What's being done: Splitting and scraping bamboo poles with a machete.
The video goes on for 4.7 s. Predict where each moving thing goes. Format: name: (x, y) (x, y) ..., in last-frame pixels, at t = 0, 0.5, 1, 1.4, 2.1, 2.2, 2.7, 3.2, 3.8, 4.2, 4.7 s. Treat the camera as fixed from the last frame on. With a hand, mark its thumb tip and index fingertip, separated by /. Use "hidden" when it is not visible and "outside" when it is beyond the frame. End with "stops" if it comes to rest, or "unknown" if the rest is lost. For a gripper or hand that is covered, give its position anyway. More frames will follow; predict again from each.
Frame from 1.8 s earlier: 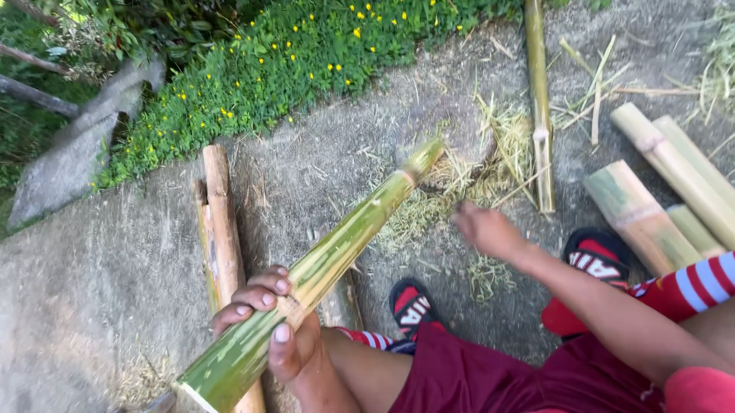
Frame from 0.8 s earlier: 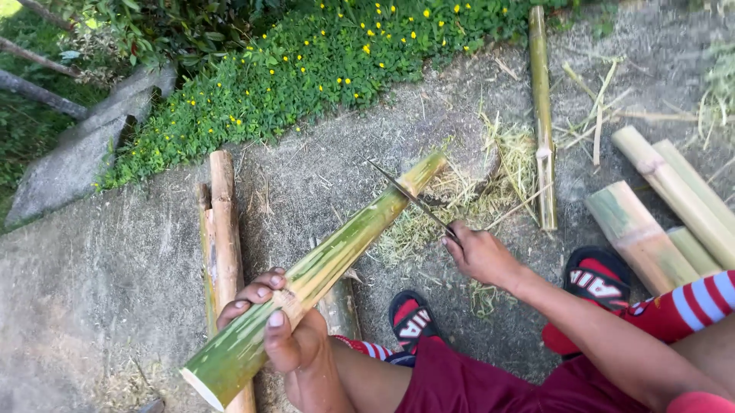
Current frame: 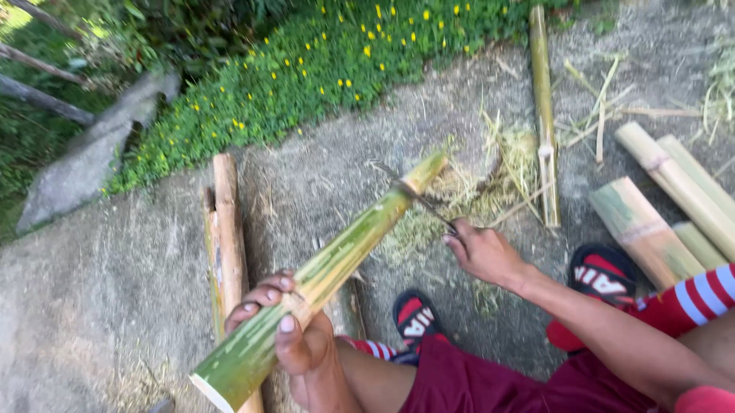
machete: (419, 200) (413, 214) (440, 193) (460, 181) (408, 221) (389, 229) (453, 185) (428, 193) (396, 225) (386, 233) (401, 230)
left hand: (285, 314)/(247, 305) (285, 316)/(247, 308) (286, 316)/(249, 308) (287, 313)/(252, 306) (275, 316)/(235, 310) (278, 314)/(238, 309) (276, 312)/(240, 303) (275, 315)/(240, 311) (271, 315)/(237, 312) (271, 312)/(237, 309) (267, 313)/(231, 310)
right hand: (449, 235)/(453, 232) (449, 238)/(454, 235) (464, 227)/(469, 227) (475, 215)/(480, 214) (444, 246)/(446, 241) (435, 263)/(437, 250) (467, 214)/(472, 215) (451, 230)/(455, 231) (436, 258)/(437, 253) (432, 269)/(437, 262) (435, 256)/(437, 257)

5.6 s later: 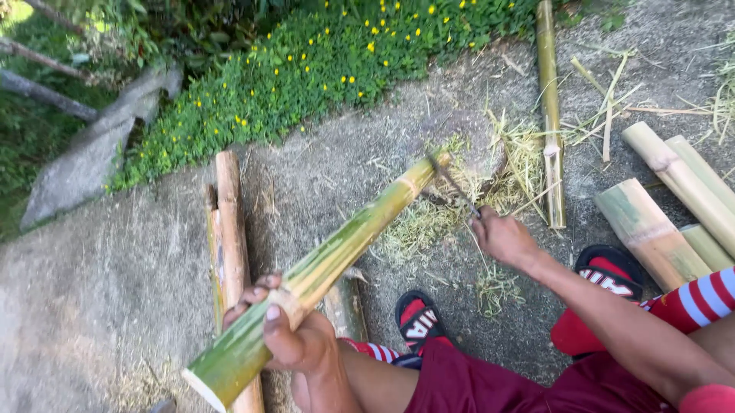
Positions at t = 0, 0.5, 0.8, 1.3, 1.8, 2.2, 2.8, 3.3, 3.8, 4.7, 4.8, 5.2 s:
machete: (454, 185) (402, 214) (464, 180) (419, 200) (372, 242) (380, 246) (361, 252) (409, 224) (426, 204) (400, 226) (428, 189) (472, 183)
left hand: (267, 310)/(230, 308) (265, 311)/(231, 307) (261, 312)/(228, 307) (257, 306)/(222, 309) (262, 307)/(232, 306) (263, 309)/(224, 312) (270, 304)/(234, 310) (264, 311)/(229, 308) (263, 302)/(225, 309) (256, 301)/(218, 307) (256, 302)/(218, 308) (250, 300)/(215, 308)
right hand: (474, 221)/(481, 221) (446, 250)/(451, 235) (482, 211)/(485, 215) (448, 244)/(457, 243) (426, 280)/(431, 265) (428, 282)/(433, 270) (422, 295)/(426, 285) (438, 263)/(439, 258) (459, 239)/(464, 244) (447, 255)/(453, 240) (458, 231)/(465, 234) (490, 219)/(501, 216)

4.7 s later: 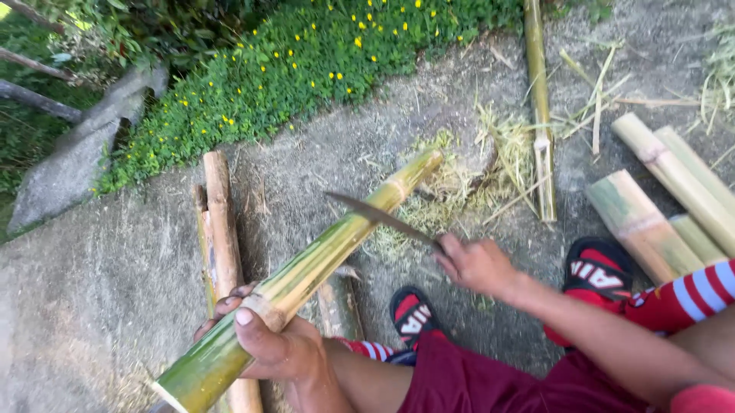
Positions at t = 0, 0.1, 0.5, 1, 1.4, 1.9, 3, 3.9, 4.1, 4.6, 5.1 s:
machete: (390, 221) (417, 181) (462, 173) (411, 199) (385, 224) (409, 212) (370, 230) (424, 189) (383, 229) (367, 239) (399, 224)
left hand: (241, 313)/(202, 320) (241, 314)/(202, 321) (234, 312)/(199, 322) (241, 314)/(200, 321) (239, 314)/(205, 323) (240, 318)/(202, 322) (258, 322)/(209, 334) (279, 319)/(233, 325) (267, 313)/(224, 316) (273, 321)/(227, 322) (274, 325)/(227, 326)
right hand: (438, 248)/(444, 233) (449, 223)/(456, 225) (482, 209)/(492, 205) (441, 234)/(450, 225) (434, 255)/(444, 246) (443, 241)/(449, 240) (425, 269)/(423, 247) (456, 229)/(460, 217) (431, 269)/(430, 248) (427, 273)/(429, 256) (437, 259)/(440, 246)

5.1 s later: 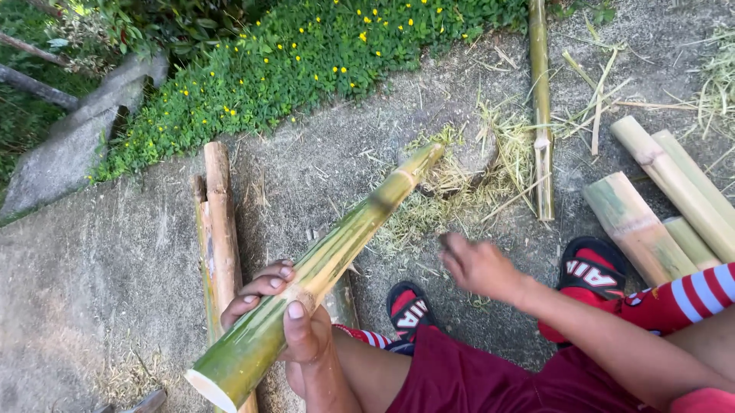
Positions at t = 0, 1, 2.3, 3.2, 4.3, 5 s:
partly scraped green bamboo section: (328, 258) (323, 254) (323, 249) (323, 248) (318, 234) (320, 240)
machete: (408, 218) (469, 173) (435, 190) (410, 206) (391, 204) (414, 197)
left hand: (289, 300)/(243, 299) (279, 292)/(232, 293) (276, 286)/(230, 290) (276, 286)/(232, 289) (265, 272)/(228, 281) (267, 274)/(231, 283)
right hand: (443, 254)/(447, 242) (486, 204)/(491, 206) (456, 220)/(455, 216) (437, 244)/(440, 235) stops

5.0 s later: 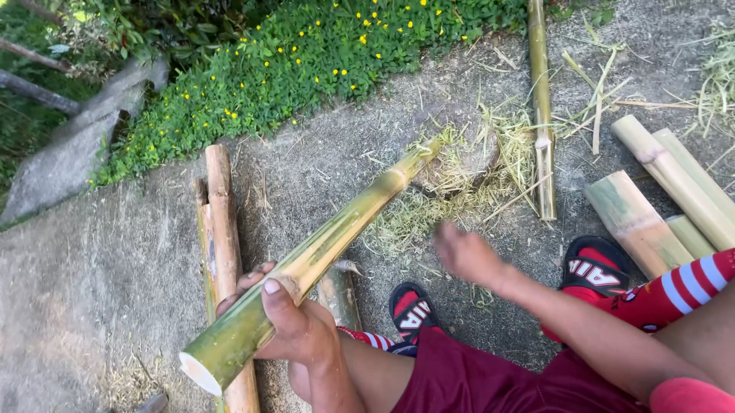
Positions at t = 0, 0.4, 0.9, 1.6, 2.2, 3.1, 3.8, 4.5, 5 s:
machete: (413, 203) (416, 202) (384, 222) (389, 223) (400, 219) (411, 205) (413, 204) (420, 186) (373, 216)
left hand: (268, 285)/(232, 294) (265, 282)/(229, 291) (261, 280)/(226, 292) (259, 294)/(220, 295) (274, 286)/(233, 293) (272, 286)/(230, 296) (267, 289)/(230, 298) (262, 282)/(219, 295) (247, 311)/(215, 292)
right hand: (434, 250)/(437, 242) (439, 239)/(442, 230) (426, 254)/(430, 243) (425, 255)/(425, 242) (431, 260)/(433, 250) (435, 235)/(437, 228) (439, 240)/(439, 234) (453, 226)/(457, 220) (435, 246)/(440, 237)

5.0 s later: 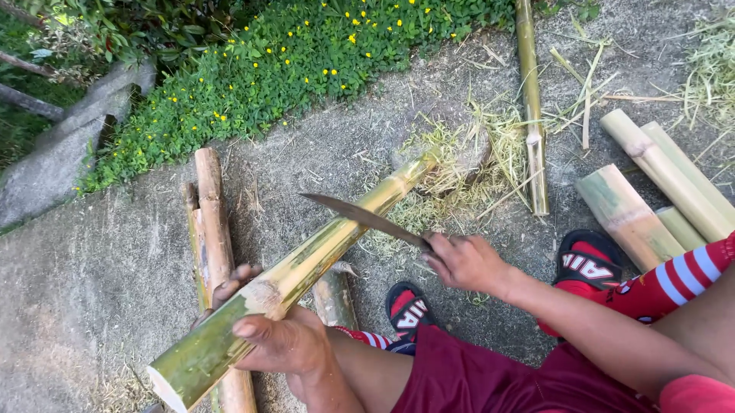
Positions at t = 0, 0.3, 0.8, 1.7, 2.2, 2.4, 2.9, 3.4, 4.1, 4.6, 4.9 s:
machete: (370, 219) (453, 179) (411, 193) (453, 178) (432, 181) (378, 225) (372, 235) (362, 239) (443, 182) (374, 226) (411, 205)
left hand: (243, 321)/(210, 302) (231, 326)/(206, 293) (256, 299)/(210, 309) (254, 296)/(213, 304) (249, 299)/(201, 308) (247, 292)/(205, 299) (249, 291)/(214, 297) (252, 294)/(207, 303) (247, 298)/(213, 299) (245, 292)/(221, 292) (269, 300)/(230, 296)
right hand: (433, 248)/(437, 239) (476, 223)/(475, 220) (444, 231)/(447, 231) (472, 214)/(476, 218) (451, 217)/(454, 215) (431, 264)/(434, 254) (426, 268)/(428, 259) (423, 273)/(424, 257) (467, 221)/(469, 223) (425, 262)/(429, 252) (435, 240)/(439, 232)

